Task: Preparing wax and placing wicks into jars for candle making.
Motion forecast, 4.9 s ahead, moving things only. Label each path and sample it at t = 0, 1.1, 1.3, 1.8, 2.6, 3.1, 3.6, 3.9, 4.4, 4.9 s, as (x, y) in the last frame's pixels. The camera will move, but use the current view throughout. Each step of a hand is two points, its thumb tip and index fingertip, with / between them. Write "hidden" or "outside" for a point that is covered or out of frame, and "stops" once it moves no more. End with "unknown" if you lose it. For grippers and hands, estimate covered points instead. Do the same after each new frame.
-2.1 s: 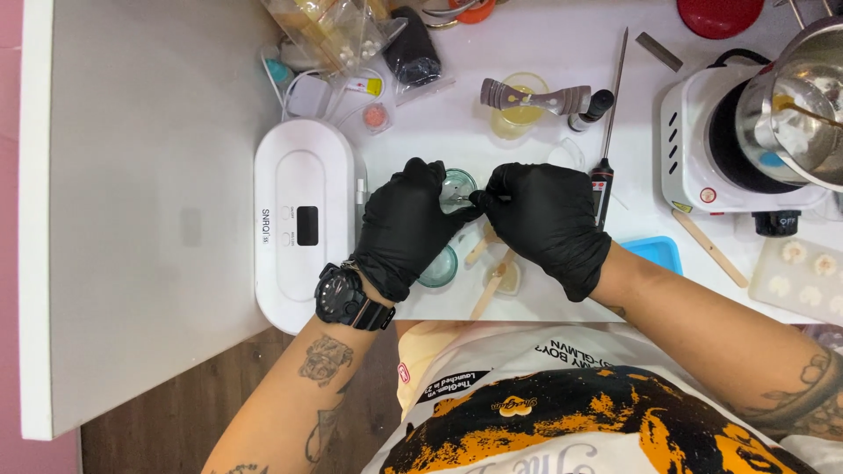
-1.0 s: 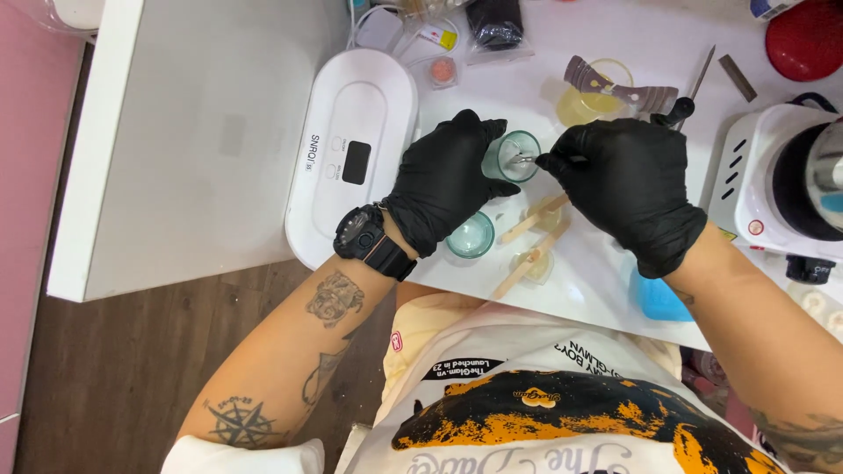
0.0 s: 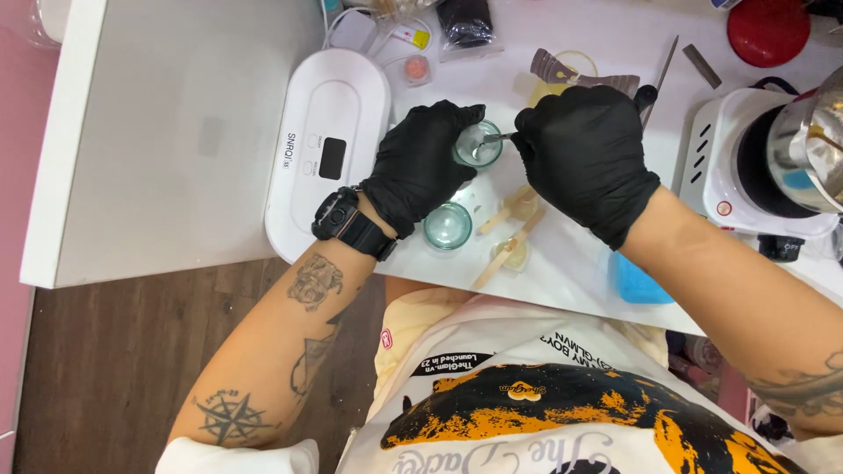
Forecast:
metal cuticle pusher tool: (507, 137) hidden hidden hidden (508, 145) (491, 161) (495, 158) (498, 156) (503, 152) hidden
left hand: (482, 169)/(480, 112) (501, 177)/(483, 118) (502, 178)/(483, 120) (503, 180)/(487, 130) (498, 188)/(488, 124) (500, 186)/(487, 127) (500, 183)/(488, 136) (501, 175)/(486, 131) (503, 180)/(483, 126) (497, 179)/(483, 138)
right hand: (520, 142)/(538, 141) (513, 147)/(511, 139) (520, 145)/(521, 141) (518, 147)/(523, 145) (531, 145)/(537, 140) (511, 178)/(517, 168) (496, 166)/(518, 166) (504, 165)/(515, 163) (511, 153)/(531, 154) (506, 149)/(508, 139)

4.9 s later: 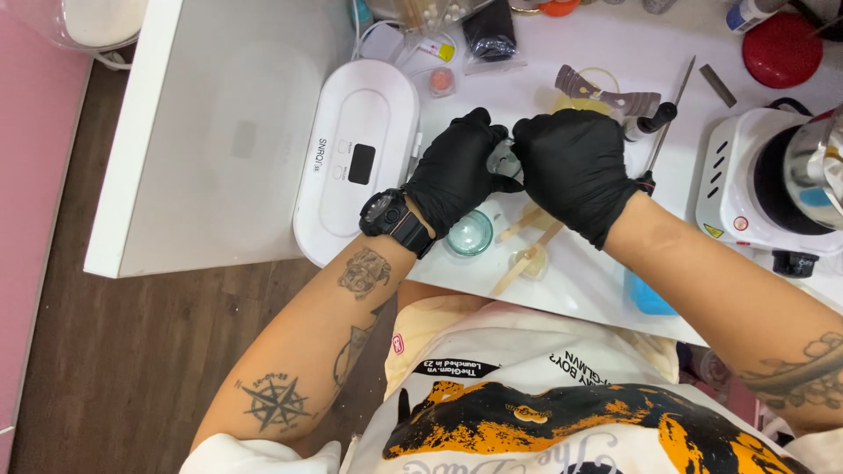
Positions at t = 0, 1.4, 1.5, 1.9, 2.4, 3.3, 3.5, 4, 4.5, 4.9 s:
metal cuticle pusher tool: hidden (513, 158) (516, 157) (535, 147) (545, 160) (541, 162) (543, 162) (541, 163) (537, 165) (535, 156)
left hand: (519, 188)/(506, 148) (519, 189)/(510, 131) (519, 190)/(511, 127) (514, 193)/(509, 128) (513, 177)/(506, 150) (502, 157)/(495, 146) (498, 155)/(495, 144) (500, 150)/(485, 135) (511, 140)/(496, 142) (496, 130)/(495, 115)
right hand: (529, 160)/(532, 150) (519, 162)/(541, 160) (524, 164)/(543, 163) (546, 153)/(566, 154) (556, 165)/(578, 166) (552, 171)/(568, 169) (553, 170)/(569, 169) (552, 171)/(567, 169) (550, 173)/(563, 169) (547, 165)/(561, 159)

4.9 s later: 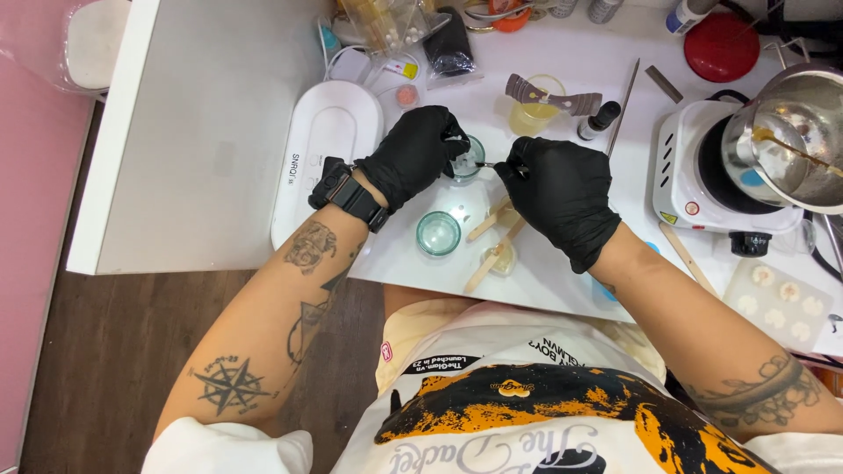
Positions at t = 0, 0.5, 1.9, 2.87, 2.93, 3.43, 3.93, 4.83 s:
metal cuticle pusher tool: (490, 165) (489, 162) outside outside outside outside (752, 302) (429, 196)
small teal glass jar: (465, 158) (476, 150) (464, 140) stops
left hand: (457, 146)/(454, 133) (465, 131)/(469, 134) outside outside outside outside/(837, 126) (430, 174)/(424, 158) (370, 153)/(410, 173)
right hand: (502, 172)/(515, 166) (495, 167)/(512, 165) outside outside outside outside (769, 311)/(769, 296) (470, 222)/(442, 171)

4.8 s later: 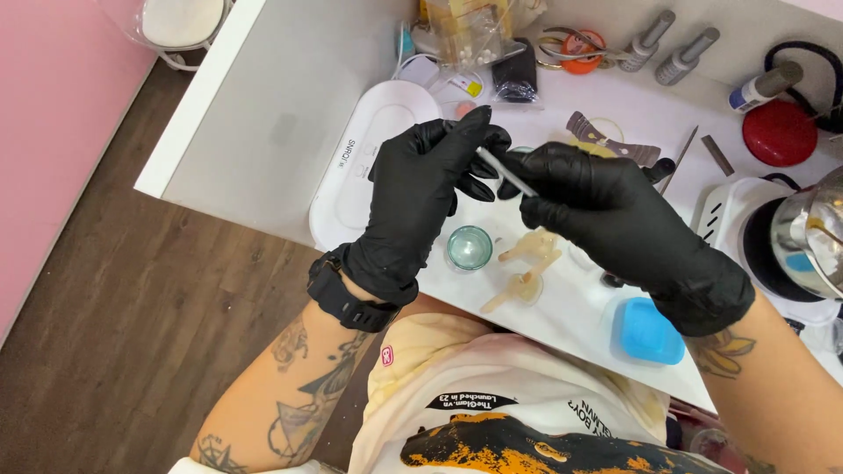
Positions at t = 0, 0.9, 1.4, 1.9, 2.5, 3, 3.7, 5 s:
metal cuticle pusher tool: (507, 175) (354, 281) (357, 274) stops
left hand: (478, 119)/(497, 151) (265, 211)/(315, 241) (271, 209)/(320, 233) (269, 211)/(318, 236) (270, 217)/(319, 237) (261, 219)/(311, 241) (267, 217)/(322, 240) (265, 218)/(316, 231)
right hand: (535, 209)/(517, 160) (505, 228)/(494, 208) (515, 222)/(518, 218) (517, 214)/(517, 206) (510, 218)/(517, 211) (486, 166)/(472, 157) (517, 192)/(473, 186) (525, 196)/(497, 190)

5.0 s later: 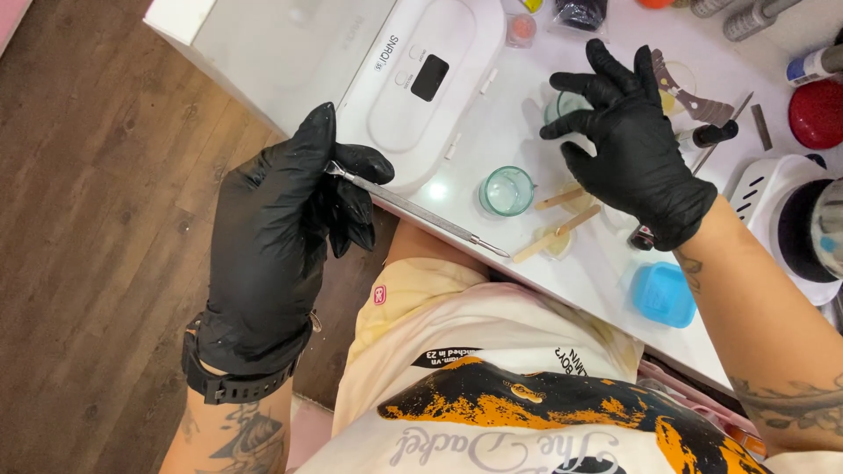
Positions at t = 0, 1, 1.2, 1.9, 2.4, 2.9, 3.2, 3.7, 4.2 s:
metal cuticle pusher tool: (419, 212) (416, 211) (413, 208) (404, 203) (402, 206) stops
left hand: (311, 124)/(368, 155) (308, 123)/(366, 162) (304, 124)/(363, 158) (292, 121)/(354, 160) (288, 125)/(351, 159) (288, 128)/(350, 160) (284, 125)/(345, 162) stops
right hand: (575, 155)/(545, 143) (536, 156)/(538, 150) (540, 156)/(544, 148) (533, 138)/(531, 132) (552, 160)/(544, 148) (541, 137)/(544, 138) (542, 152)/(550, 147) (544, 152)/(551, 149) (552, 145)/(543, 130)

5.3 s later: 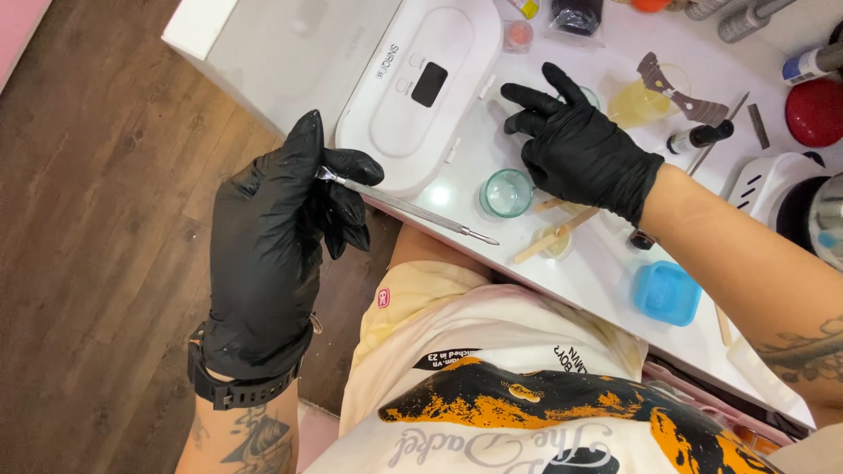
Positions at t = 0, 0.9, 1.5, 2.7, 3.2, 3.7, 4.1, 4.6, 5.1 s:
metal cuticle pusher tool: (408, 208) (750, 239) outside (615, 138) (596, 129) (577, 131) (590, 129) (564, 120) hidden
small teal glass jar: (584, 100) (584, 100) (584, 100) (569, 128) (570, 126) (566, 130) (568, 127) (555, 129) (536, 139)
left hand: (299, 128)/(359, 170) (760, 119)/(723, 188) outside (568, 165)/(572, 99) (571, 166)/(568, 98) (567, 169)/(568, 102) (565, 170)/(572, 104) (557, 172)/(568, 114) (539, 178)/(556, 95)
right hand: (542, 168)/(551, 169) outside outside (644, 177)/(627, 144) (617, 172)/(614, 152) (600, 163)/(598, 154) (620, 160)/(610, 144) (594, 149)/(595, 138) (570, 148)/(570, 139)

